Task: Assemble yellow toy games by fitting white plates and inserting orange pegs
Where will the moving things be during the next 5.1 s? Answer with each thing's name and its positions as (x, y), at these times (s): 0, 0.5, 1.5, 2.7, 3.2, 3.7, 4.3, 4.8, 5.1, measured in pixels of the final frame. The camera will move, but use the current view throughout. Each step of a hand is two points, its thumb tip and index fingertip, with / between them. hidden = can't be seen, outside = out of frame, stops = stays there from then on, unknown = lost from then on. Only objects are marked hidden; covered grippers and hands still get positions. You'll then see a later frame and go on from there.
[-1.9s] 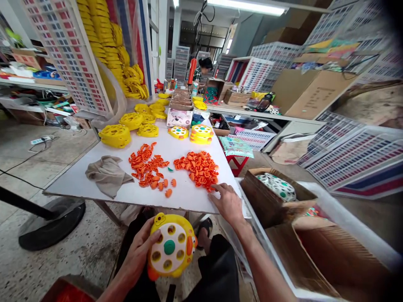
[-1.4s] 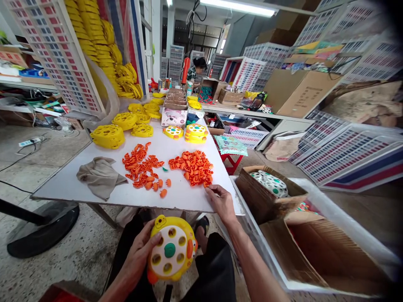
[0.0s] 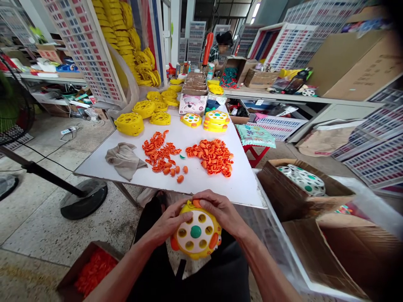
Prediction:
yellow duck toy with white plate: (196, 231) (194, 232) (184, 231) (185, 228) (187, 232) (187, 236) (186, 239) (187, 241) (188, 243)
orange plastic foot piece: hidden hidden hidden (195, 194) (189, 206) (190, 210) (193, 213) (194, 221) (191, 224)
left hand: (195, 214)/(200, 203) (193, 215)/(197, 204) (182, 215)/(185, 207) (185, 214)/(188, 204) (188, 216)/(192, 205) (191, 220)/(194, 208) (193, 225)/(197, 217) (192, 227)/(197, 222) (189, 231)/(193, 222)
right hand: (201, 202)/(194, 199) (198, 203)/(194, 195) (189, 156)/(187, 154) (193, 195)/(196, 191) (191, 207)/(190, 203) (192, 214)/(187, 206) (193, 218)/(192, 208) (194, 226)/(192, 216) (191, 229)/(190, 219)

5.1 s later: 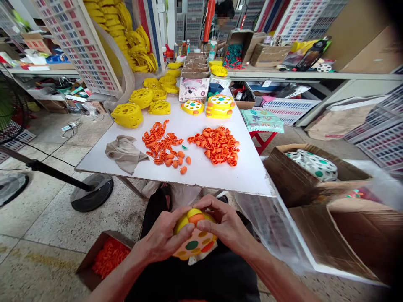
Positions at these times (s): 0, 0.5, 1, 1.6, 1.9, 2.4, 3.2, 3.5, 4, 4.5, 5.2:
yellow duck toy with white plate: (194, 237) (196, 235) (210, 254) (216, 246) (209, 247) (206, 246) (203, 247) (205, 248) (204, 244) (203, 251) (202, 264)
orange plastic foot piece: (196, 218) (196, 220) (200, 210) (209, 218) (213, 218) (210, 215) (210, 220) (211, 222) (210, 215) (208, 216) (207, 225)
left hand: (194, 226)/(198, 215) (193, 227)/(195, 219) (198, 209)/(204, 216) (209, 222)/(205, 223) (211, 229)/(212, 222) (209, 225)/(206, 224) (209, 231)/(204, 231) (210, 235)/(207, 228) (209, 225)/(204, 226) (208, 228)/(201, 230) (210, 238)/(203, 239)
right hand: (196, 224)/(195, 212) (195, 226)/(193, 215) (220, 216)/(206, 205) (213, 227)/(205, 207) (213, 224)/(207, 213) (213, 219)/(206, 212) (211, 222)/(206, 212) (212, 225)/(204, 217) (212, 219)/(208, 211) (213, 221)/(206, 212) (211, 232)/(205, 225)

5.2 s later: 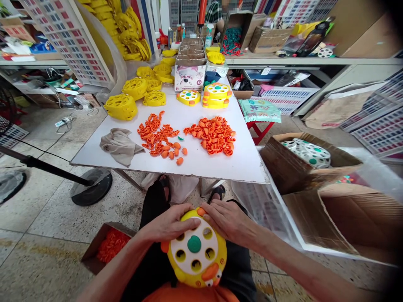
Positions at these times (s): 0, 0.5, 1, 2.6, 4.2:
yellow duck toy with white plate: (196, 247) (195, 236) (209, 221) (209, 189) hidden
orange plastic foot piece: (201, 211) (201, 210) (213, 194) (194, 166) hidden
left hand: (203, 222)/(197, 224) (200, 219)/(194, 221) (212, 201)/(208, 203) (196, 174)/(197, 176) unknown
right hand: (205, 218)/(200, 211) (205, 216)/(199, 207) (219, 197)/(213, 190) (237, 195)/(229, 182) unknown

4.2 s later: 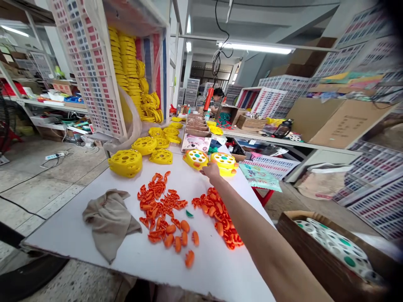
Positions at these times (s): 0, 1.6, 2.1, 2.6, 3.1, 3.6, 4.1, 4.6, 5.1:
yellow duck toy with white plate: hidden (198, 157) (198, 157) (196, 155) (194, 153) outside outside outside outside
gray cloth rag: (110, 220) (110, 220) (110, 220) (110, 220) (110, 220) (110, 220) (102, 229) (50, 294) outside

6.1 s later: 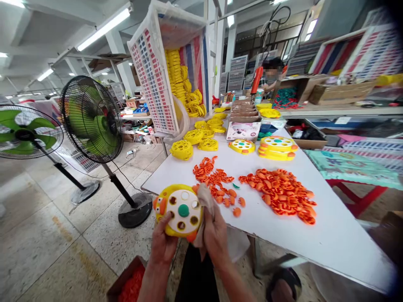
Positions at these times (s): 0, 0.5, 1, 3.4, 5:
yellow duck toy with white plate: (180, 211) (197, 237) (201, 246) hidden (184, 223)
gray cloth rag: (205, 210) (183, 202) (187, 204) (192, 219) (212, 239)
left hand: (171, 213)/(166, 199) (197, 231)/(191, 219) (204, 235)/(202, 225) unknown
right hand: (202, 203)/(201, 189) (190, 208)/(182, 204) (196, 207)/(189, 202) (197, 235)/(191, 219) (212, 205)/(205, 210)

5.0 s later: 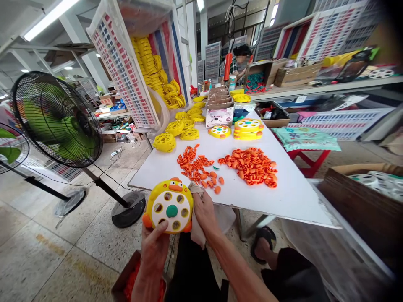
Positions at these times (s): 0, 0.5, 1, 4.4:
yellow duck toy with white plate: (170, 207) (170, 209) (175, 223) (250, 123)
gray cloth rag: (197, 216) (194, 222) (193, 232) hidden
left hand: (166, 218)/(155, 202) (161, 215)/(154, 199) (162, 222)/(182, 212) (197, 133)/(194, 131)
right hand: (193, 187)/(188, 193) (192, 197)/(189, 189) (190, 208)/(185, 198) unknown

